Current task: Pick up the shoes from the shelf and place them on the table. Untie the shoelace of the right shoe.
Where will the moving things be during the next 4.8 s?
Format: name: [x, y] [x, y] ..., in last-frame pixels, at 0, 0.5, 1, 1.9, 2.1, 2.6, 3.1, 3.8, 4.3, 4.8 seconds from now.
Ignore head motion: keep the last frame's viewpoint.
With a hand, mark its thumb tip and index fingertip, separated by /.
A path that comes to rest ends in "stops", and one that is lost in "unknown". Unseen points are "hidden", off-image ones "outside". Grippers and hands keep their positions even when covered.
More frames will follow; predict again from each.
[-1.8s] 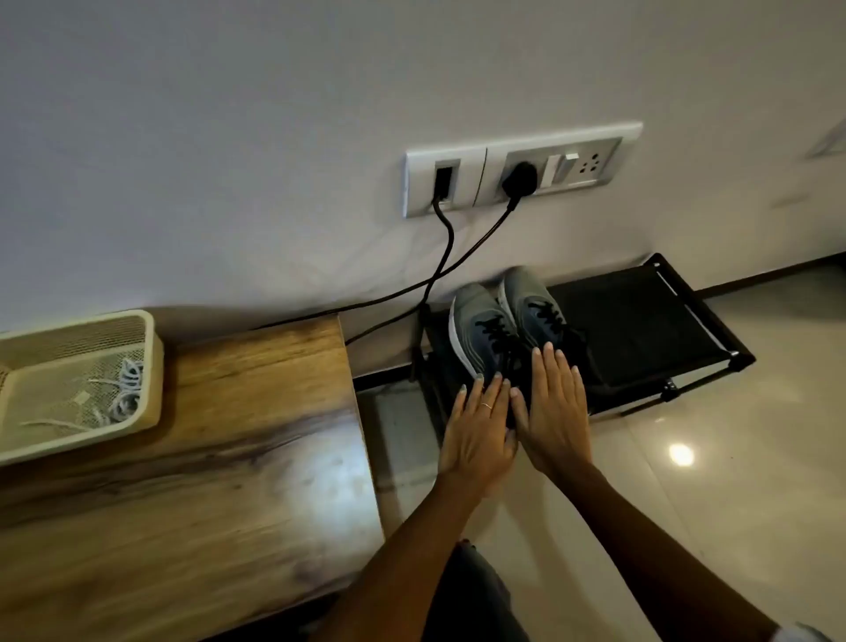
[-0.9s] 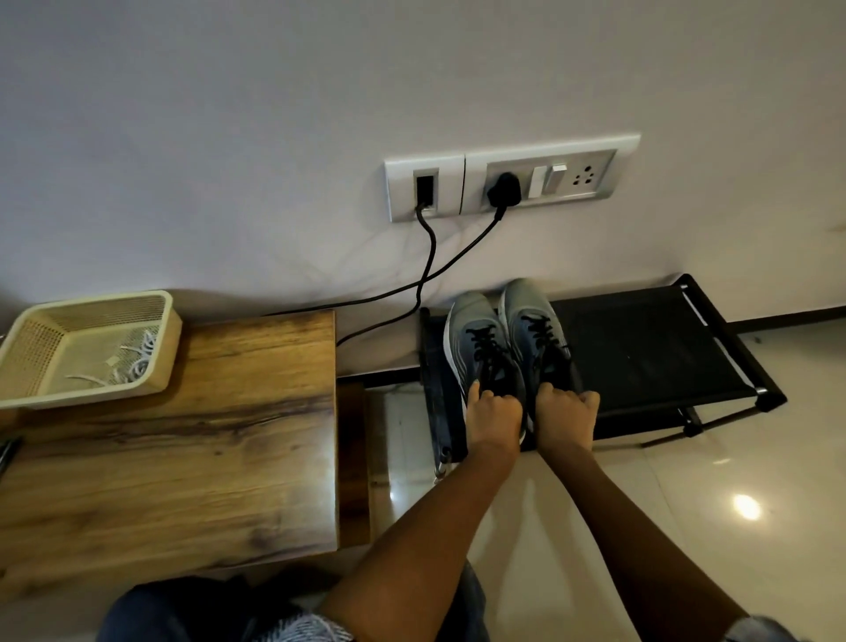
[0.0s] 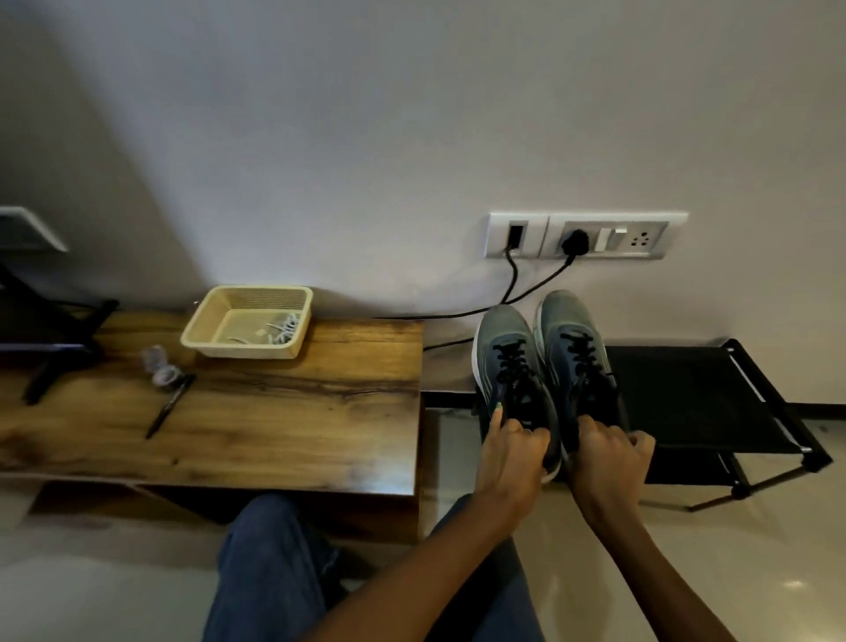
grey and black sneaker: [514, 387] [335, 416] [260, 443] [249, 429] stops
grey and black sneaker: [579, 373] [398, 379] [343, 412] [348, 412] [348, 412] [348, 412] [346, 411] [346, 407] stops
black shoelace: [583, 360] [583, 360] [583, 360] [583, 360] [382, 384] [362, 398] [377, 392] [392, 372] [386, 349] [379, 392]
left hand: [533, 453]/[533, 451] [358, 485]/[366, 477] [282, 497]/[288, 486] [322, 439]/[301, 404] [336, 415]/[325, 383] [330, 397]/[328, 382] [339, 386]/[334, 383] [346, 392]/[337, 375] [304, 342]/[308, 346] [252, 343]/[250, 331]
right hand: [583, 465]/[579, 453] [413, 471]/[405, 464] [358, 481]/[354, 480] [373, 429]/[368, 430] [383, 406]/[380, 412] [352, 393]/[362, 399] [343, 380]/[344, 380] [349, 347]/[346, 314] [383, 302]/[376, 315] [407, 309]/[382, 323]

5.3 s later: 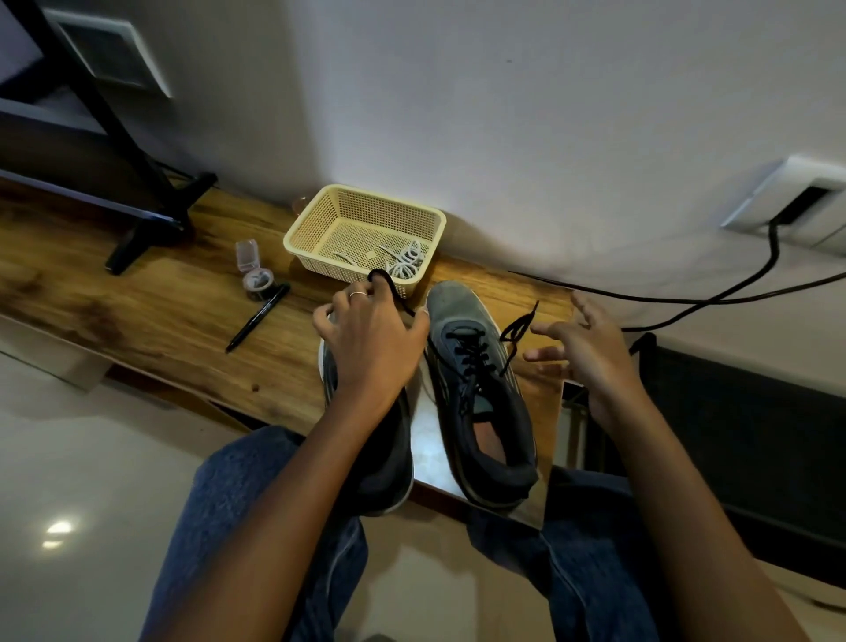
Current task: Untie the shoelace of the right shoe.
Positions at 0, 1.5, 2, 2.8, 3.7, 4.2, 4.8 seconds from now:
black shoelace: [476, 357] [491, 364] [499, 370] [494, 366] [500, 370] [496, 368] [493, 365]
left hand: [421, 300]/[382, 281] [471, 351]/[472, 353] [495, 349]/[487, 351] [479, 336]/[474, 334] [503, 368]/[500, 351] [499, 370]/[493, 345] [498, 366]/[491, 338]
right hand: [546, 323]/[574, 287] [505, 376]/[512, 364] [507, 371]/[515, 370] [510, 378]/[519, 380] [503, 378]/[514, 380] stops

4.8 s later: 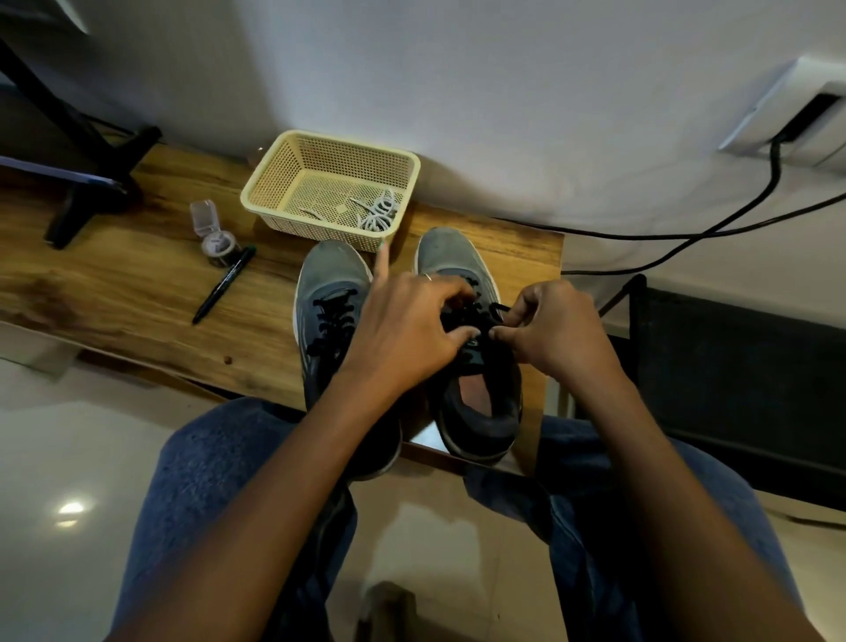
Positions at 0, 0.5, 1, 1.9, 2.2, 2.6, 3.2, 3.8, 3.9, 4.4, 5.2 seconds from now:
black shoelace: [477, 316] [470, 311] [486, 315] [476, 314] [476, 318] [482, 319] [471, 309] [456, 309] [455, 307] [467, 303] [471, 308]
left hand: [483, 317]/[475, 288] [458, 285]/[453, 287] [486, 320]/[479, 295] [481, 310]/[484, 274] [484, 329]/[486, 291] [479, 316]/[470, 300] [464, 312]/[460, 291] [420, 262]/[420, 261] [363, 235]/[365, 231] [477, 329]/[465, 266] [458, 343]/[430, 289]
right hand: [488, 327]/[508, 332] [484, 324]/[501, 327] [492, 327]/[508, 330] [490, 329]/[504, 330] [485, 330]/[490, 317] [486, 328]/[483, 307] [493, 323]/[489, 300] [488, 323]/[486, 302] [499, 324]/[496, 306] [471, 329]/[470, 296] [475, 316]/[490, 319]

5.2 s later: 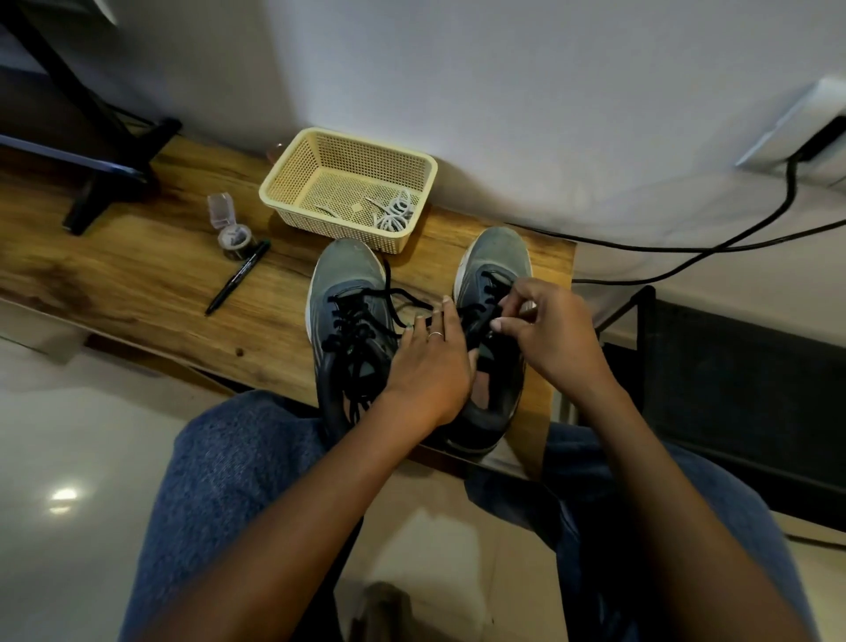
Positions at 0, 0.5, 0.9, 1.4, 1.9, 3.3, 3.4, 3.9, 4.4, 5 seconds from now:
left hand: [471, 346]/[445, 292] [471, 329]/[456, 285] [467, 326]/[457, 306] [457, 365]/[449, 277] [449, 365]/[433, 276] [452, 354]/[435, 270] [452, 354]/[437, 272] [458, 337]/[435, 274] [455, 336]/[432, 276] [441, 331]/[420, 282]
right hand: [490, 321]/[505, 324] [475, 326]/[479, 304] [496, 298]/[509, 297] [488, 313]/[479, 306] [478, 312]/[471, 291] [507, 286]/[501, 286] [535, 273]/[529, 269] [479, 316]/[477, 303] [523, 291]/[522, 281] [568, 262]/[576, 258]

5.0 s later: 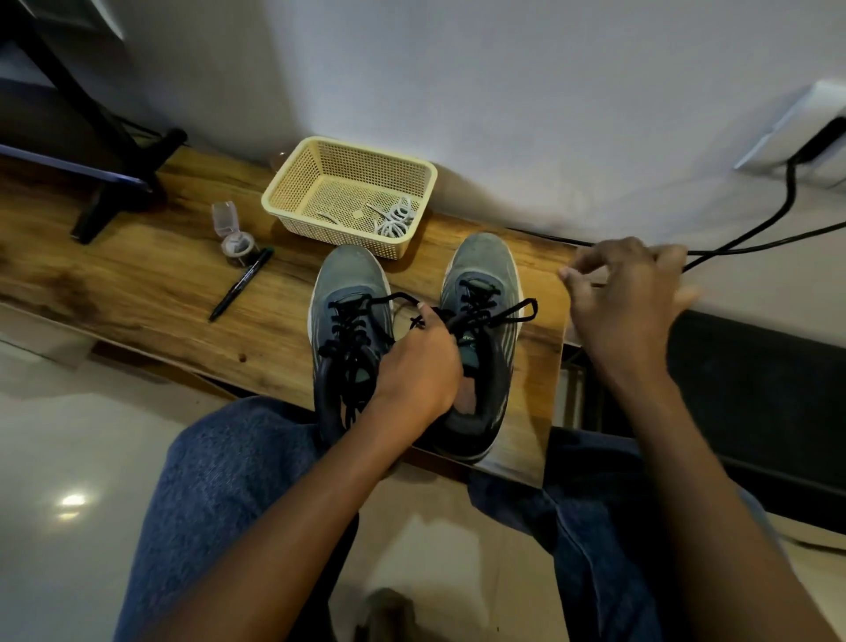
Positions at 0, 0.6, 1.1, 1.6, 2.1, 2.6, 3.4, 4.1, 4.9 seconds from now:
black shoelace: [481, 312] [474, 314] [466, 314] [484, 305] [471, 309] [480, 308] [487, 309] [496, 308] [498, 308]
left hand: [440, 336]/[419, 288] [456, 322]/[429, 288] [458, 326]/[427, 289] [452, 323]/[430, 300] [455, 323]/[437, 323] [461, 322]/[448, 335] [478, 311]/[469, 307] [491, 315]/[486, 297] [485, 296]/[480, 289]
right hand: [565, 267]/[573, 262] [488, 307]/[491, 302] [471, 327]/[466, 306] [520, 279]/[523, 275] [473, 323]/[477, 319] [493, 304]/[499, 305] [497, 315]/[515, 324] [488, 323]/[505, 325] [511, 327]/[516, 333]

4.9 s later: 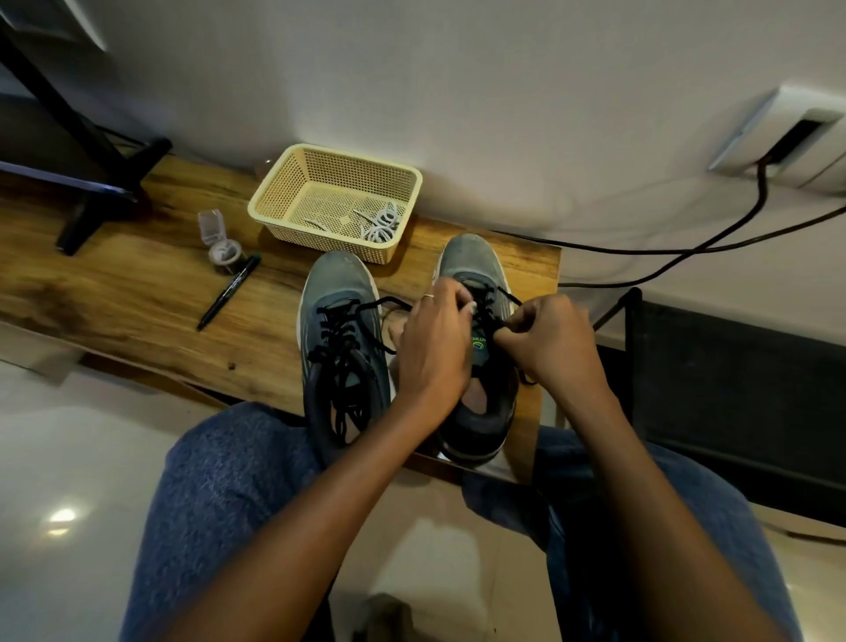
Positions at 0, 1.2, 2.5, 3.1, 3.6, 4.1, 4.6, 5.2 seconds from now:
left hand: [471, 298]/[466, 291] [473, 321]/[474, 318] [486, 307]/[484, 272] [467, 279]/[464, 279] [492, 321]/[488, 310] [447, 271]/[447, 270] [493, 319]/[489, 314] [447, 283]/[445, 279]
right hand: [497, 328]/[502, 334] [492, 326]/[499, 330] [505, 326]/[509, 332] [512, 324]/[519, 330] [505, 327]/[515, 333] [508, 327]/[521, 334] [504, 327]/[515, 334] [501, 328]/[514, 331]

